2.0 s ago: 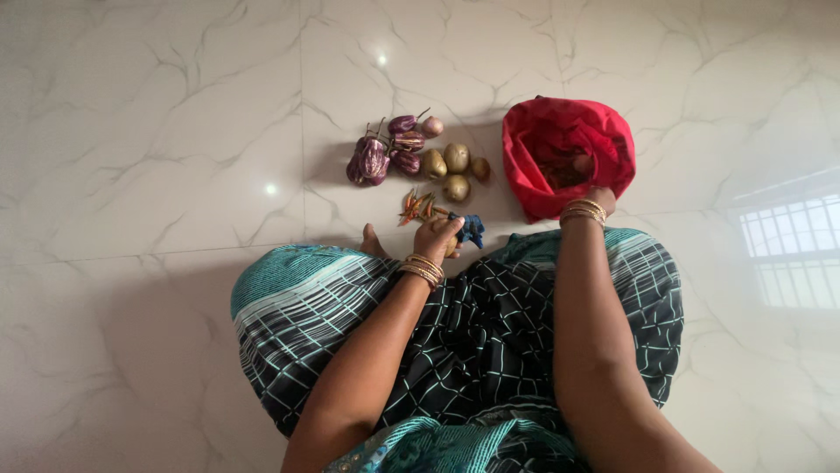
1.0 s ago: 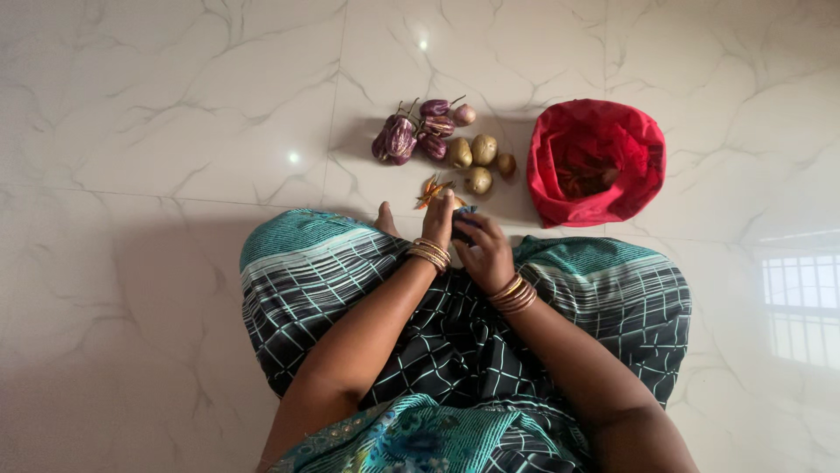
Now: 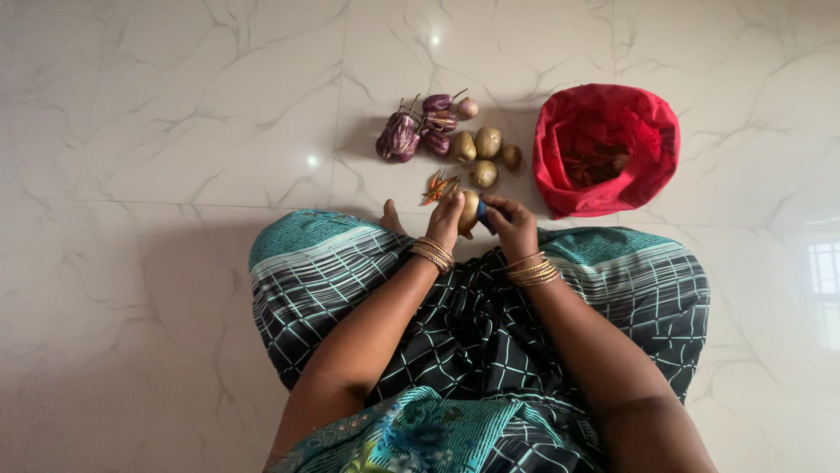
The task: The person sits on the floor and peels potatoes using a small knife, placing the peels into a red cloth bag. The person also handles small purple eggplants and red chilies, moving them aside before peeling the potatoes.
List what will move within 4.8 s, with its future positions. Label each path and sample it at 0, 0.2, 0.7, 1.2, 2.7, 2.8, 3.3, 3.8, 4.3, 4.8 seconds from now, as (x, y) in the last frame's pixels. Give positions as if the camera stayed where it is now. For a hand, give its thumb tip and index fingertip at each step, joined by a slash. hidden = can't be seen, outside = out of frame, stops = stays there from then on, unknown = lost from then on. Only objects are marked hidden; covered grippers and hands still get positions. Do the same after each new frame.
blue cloth: (484, 214) (467, 220) (480, 212) (478, 218) (656, 132) (664, 125) (639, 126) (616, 127) (479, 172) (480, 200)
yellow-brown potato: (467, 209) (462, 201) (459, 205) (462, 208) hidden hidden (495, 123) (473, 143) stops
small pale onion: (621, 162) (621, 162) (621, 162) (621, 162) (621, 162) (621, 162) (608, 145) (594, 127) (529, 162) (455, 201)
left hand: (458, 197)/(468, 198) (452, 196)/(459, 199) (448, 188)/(455, 193) (456, 188)/(467, 201) (508, 143)/(503, 117) (510, 142)/(504, 109) (523, 160)/(512, 118) (507, 186)/(491, 157) (468, 182)/(481, 184) (454, 204)/(458, 184)
right hand: (486, 206)/(485, 195) (469, 225)/(468, 212) (478, 218)/(477, 205) (478, 216)/(474, 205) (667, 126)/(666, 113) (677, 121)/(667, 108) (634, 137)/(635, 128) (594, 127)/(598, 120) (477, 206)/(465, 180) (472, 210)/(466, 187)

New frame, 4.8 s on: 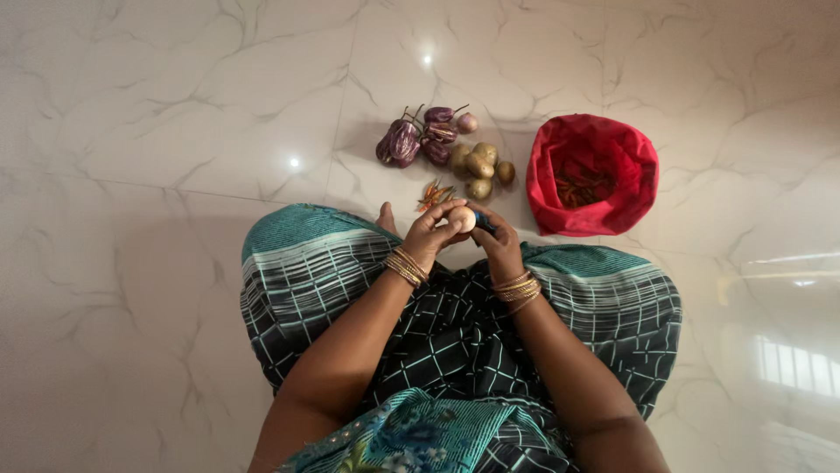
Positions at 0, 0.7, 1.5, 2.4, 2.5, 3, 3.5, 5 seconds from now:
blue cloth: (483, 221) (472, 218) (467, 225) (473, 226) (467, 226) (466, 223) (463, 229) (453, 228)
left hand: (459, 222)/(464, 203) (453, 218)/(460, 203) (456, 225)/(455, 203) (458, 230)/(452, 211) (457, 231)/(452, 211) (466, 242)/(458, 217) (464, 242)/(457, 218) (457, 240)/(449, 195)
right hand: (475, 229)/(471, 207) (478, 230)/(469, 219) (478, 234)/(468, 219) (480, 232)/(473, 216) (477, 238)/(467, 222) (478, 238)/(467, 223) (474, 237)/(463, 224) (466, 238)/(457, 227)

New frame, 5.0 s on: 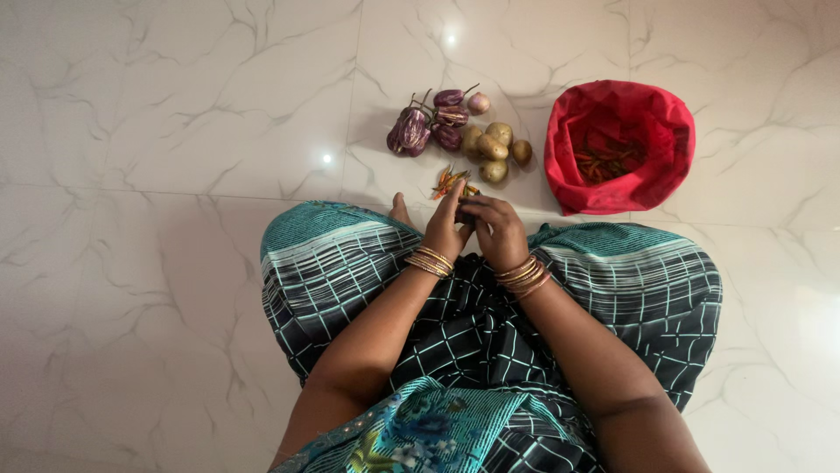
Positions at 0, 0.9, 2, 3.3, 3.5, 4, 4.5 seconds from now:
blue cloth: (466, 210) (479, 210) (484, 213) (463, 213) (475, 209) (466, 209) (477, 203)
left hand: (473, 222)/(460, 177) (475, 220)/(464, 194) (483, 225)/(469, 193) (472, 217)/(466, 192) (479, 227)/(466, 196) (473, 216)/(464, 190) (483, 218)/(473, 176)
right hand: (480, 220)/(470, 209) (482, 210)/(478, 198) (486, 205)/(480, 196) (476, 220)/(468, 209) (482, 209)/(477, 199) (479, 216)/(472, 205) (491, 205)/(483, 196)

